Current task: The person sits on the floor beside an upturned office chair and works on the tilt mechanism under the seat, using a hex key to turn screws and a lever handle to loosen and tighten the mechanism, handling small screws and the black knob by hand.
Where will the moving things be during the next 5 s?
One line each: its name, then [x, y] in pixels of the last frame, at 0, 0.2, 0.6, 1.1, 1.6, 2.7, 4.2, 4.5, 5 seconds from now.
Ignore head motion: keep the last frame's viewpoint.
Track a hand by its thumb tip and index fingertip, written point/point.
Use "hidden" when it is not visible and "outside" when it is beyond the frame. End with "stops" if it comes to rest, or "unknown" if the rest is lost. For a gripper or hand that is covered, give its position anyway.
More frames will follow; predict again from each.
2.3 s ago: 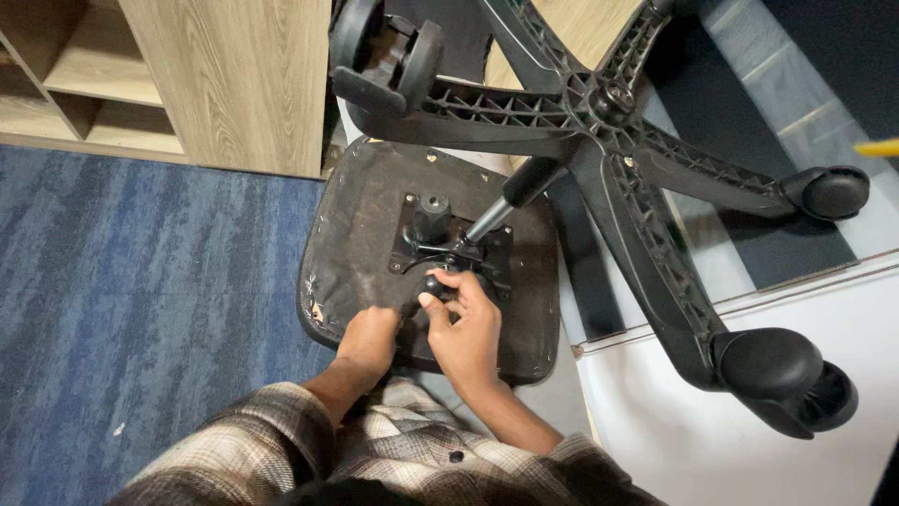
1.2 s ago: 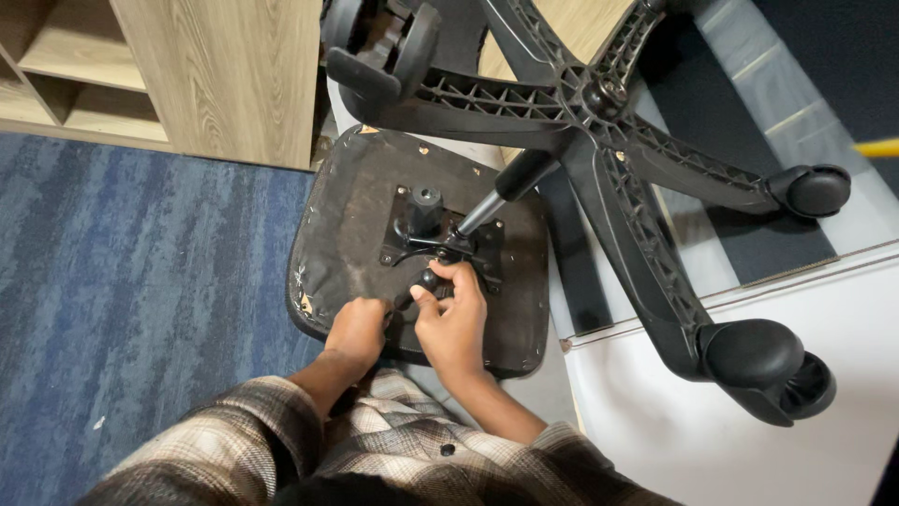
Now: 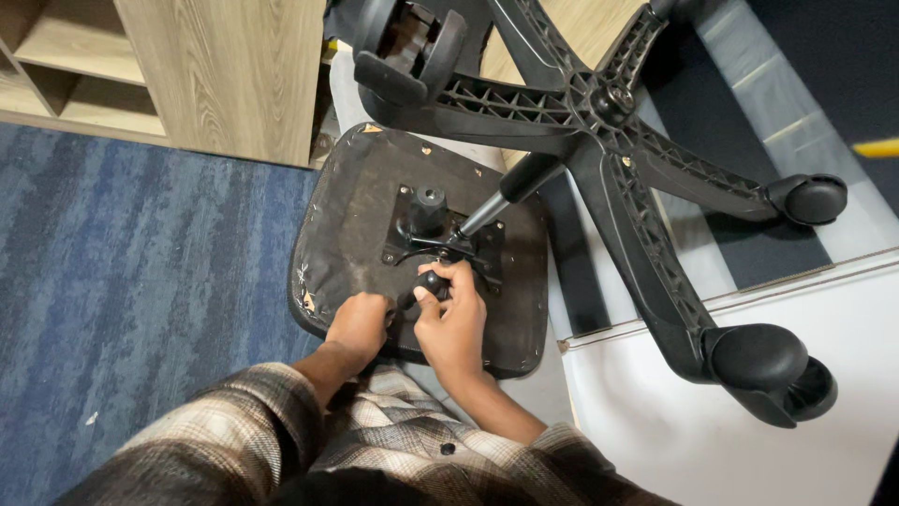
black-handled screwdriver: [413, 295] [415, 297] [425, 281] [477, 277] [445, 270] [350, 265] [343, 262] [342, 263] [324, 266]
left hand: [380, 321]/[388, 318] [380, 323]/[387, 320] [390, 317]/[386, 316] [410, 294]/[416, 291] [313, 287]/[309, 286] [326, 304]/[318, 295] [326, 299]/[320, 287] [324, 300]/[322, 296] [325, 303]/[316, 304]
right hand: [419, 291]/[430, 271] [415, 290]/[437, 276] [429, 268]/[448, 251] [494, 266]/[518, 254] [458, 255]/[478, 239] [362, 252]/[374, 231] [364, 254]/[349, 234] [357, 256]/[349, 233] [314, 256]/[330, 229]

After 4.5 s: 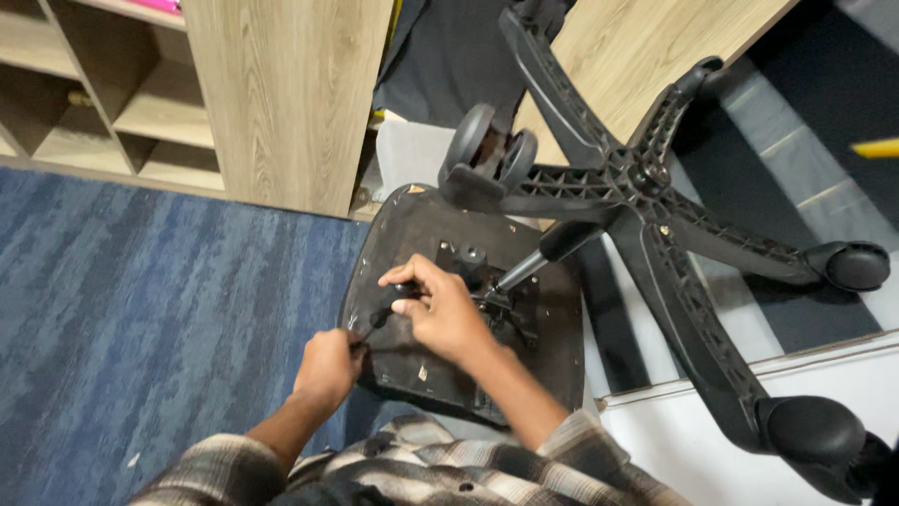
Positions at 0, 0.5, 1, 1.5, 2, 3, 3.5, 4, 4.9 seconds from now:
black-handled screwdriver: [384, 313] [368, 316] [369, 324] [367, 317] [367, 320] [367, 321] [362, 327] [362, 325] [370, 331]
left hand: [362, 348]/[360, 344] [363, 350]/[354, 351] [362, 349]/[358, 348] [356, 346]/[352, 344] [356, 344]/[347, 351] [359, 347]/[350, 348] [352, 357]/[355, 348] [358, 355]/[352, 356] [368, 358]/[349, 370]
right hand: [401, 308]/[396, 287] [364, 308]/[380, 283] [371, 311]/[383, 290] [372, 310]/[381, 290] [377, 309]/[386, 301] [371, 306]/[378, 296] [364, 319]/[371, 305] [362, 311]/[371, 303] [370, 309]/[378, 304]

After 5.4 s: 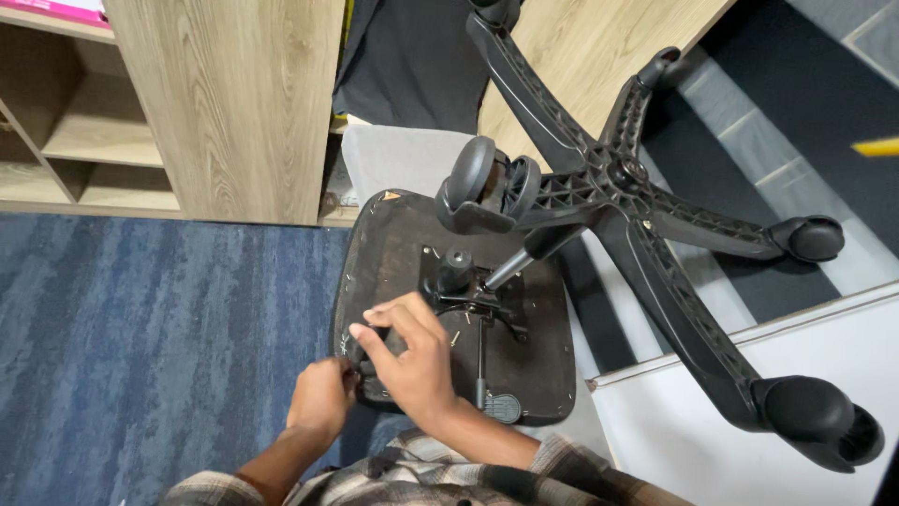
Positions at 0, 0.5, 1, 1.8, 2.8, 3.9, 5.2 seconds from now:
black-handled screwdriver: [365, 354] [355, 354] [353, 362] [355, 341] [358, 343] [354, 336] [360, 332]
left hand: [355, 374]/[352, 374] [354, 370]/[346, 374] [345, 364]/[343, 367] [348, 370]/[332, 375] [356, 356]/[349, 358] [347, 366]/[340, 364] [350, 362]/[350, 355]
right hand: [360, 330]/[373, 319] [352, 335]/[367, 323] [343, 347]/[357, 334] [363, 325]/[364, 310] [362, 330]/[366, 317] [359, 335]/[368, 317] [367, 321]/[376, 305]

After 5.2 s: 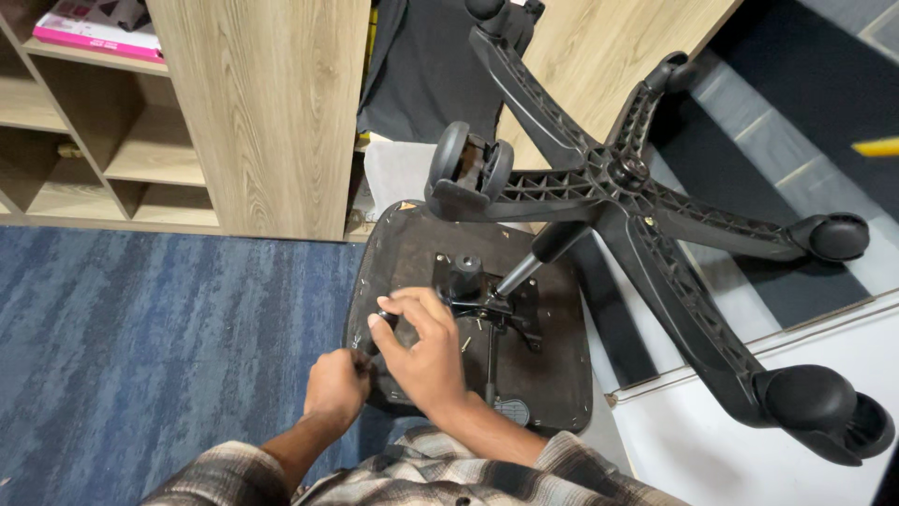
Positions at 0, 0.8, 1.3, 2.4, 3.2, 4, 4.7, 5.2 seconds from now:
left hand: [366, 369]/[367, 362] [370, 370]/[358, 370] [366, 373]/[355, 373] [370, 375]/[358, 373] [370, 379]/[358, 368] [357, 366]/[359, 365] [365, 369]/[356, 371] [358, 367]/[350, 371]
right hand: [376, 322]/[385, 307] [369, 322]/[382, 311] [376, 318]/[376, 306] [363, 335]/[370, 320] [370, 332]/[381, 317] [368, 332]/[378, 318] [391, 321]/[396, 309] [380, 323]/[382, 308]

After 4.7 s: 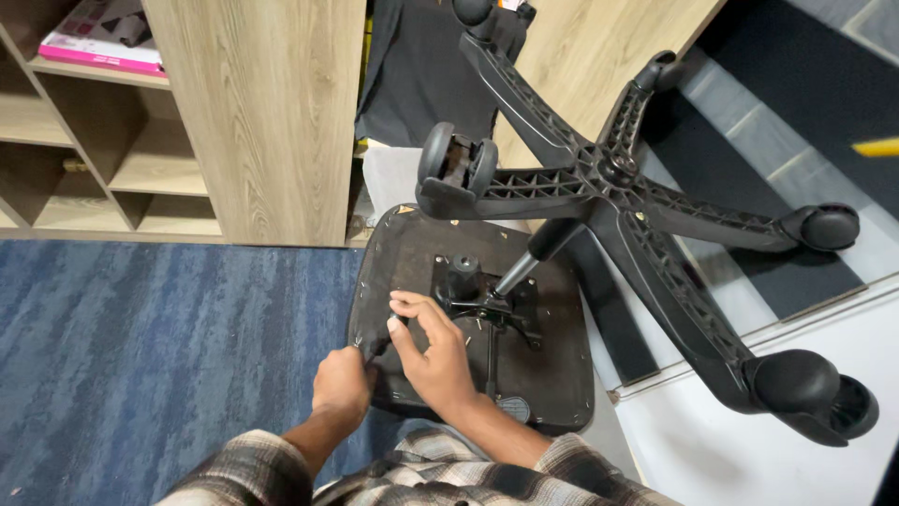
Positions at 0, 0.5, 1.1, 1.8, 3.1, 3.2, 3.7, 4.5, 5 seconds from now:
right hand: [391, 322]/[396, 310] [380, 324]/[382, 309] [369, 331]/[391, 324] [377, 327]/[375, 313] [373, 333]/[373, 318] [376, 328]/[383, 317] [390, 321]/[397, 312] [368, 326]/[371, 315] [363, 333]/[379, 323]

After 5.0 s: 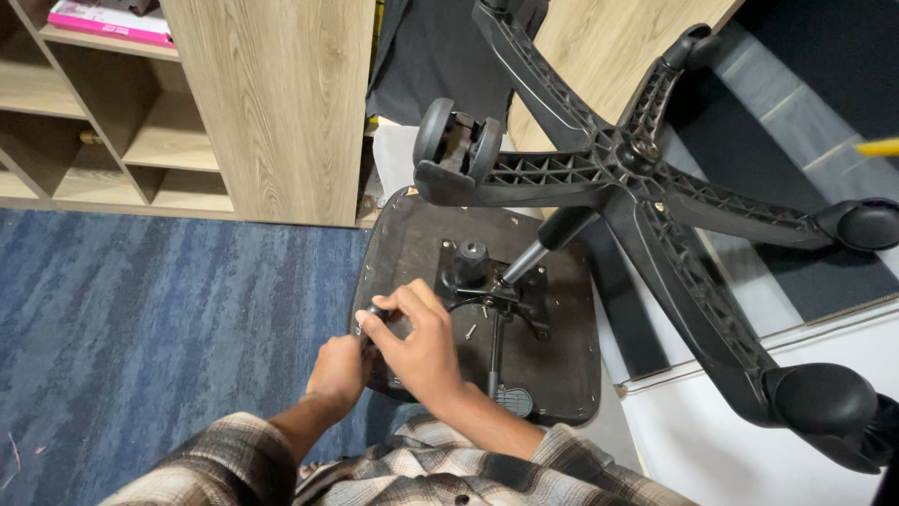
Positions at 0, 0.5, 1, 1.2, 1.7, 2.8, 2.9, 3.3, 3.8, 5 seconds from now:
right hand: [366, 318]/[383, 308] [367, 318]/[373, 302] [370, 327]/[384, 308] [377, 314]/[382, 298] [377, 317]/[379, 294] [375, 326]/[391, 305] [368, 336]/[380, 310] [373, 315]/[390, 301] [376, 320]/[386, 293] [369, 317]/[377, 300]

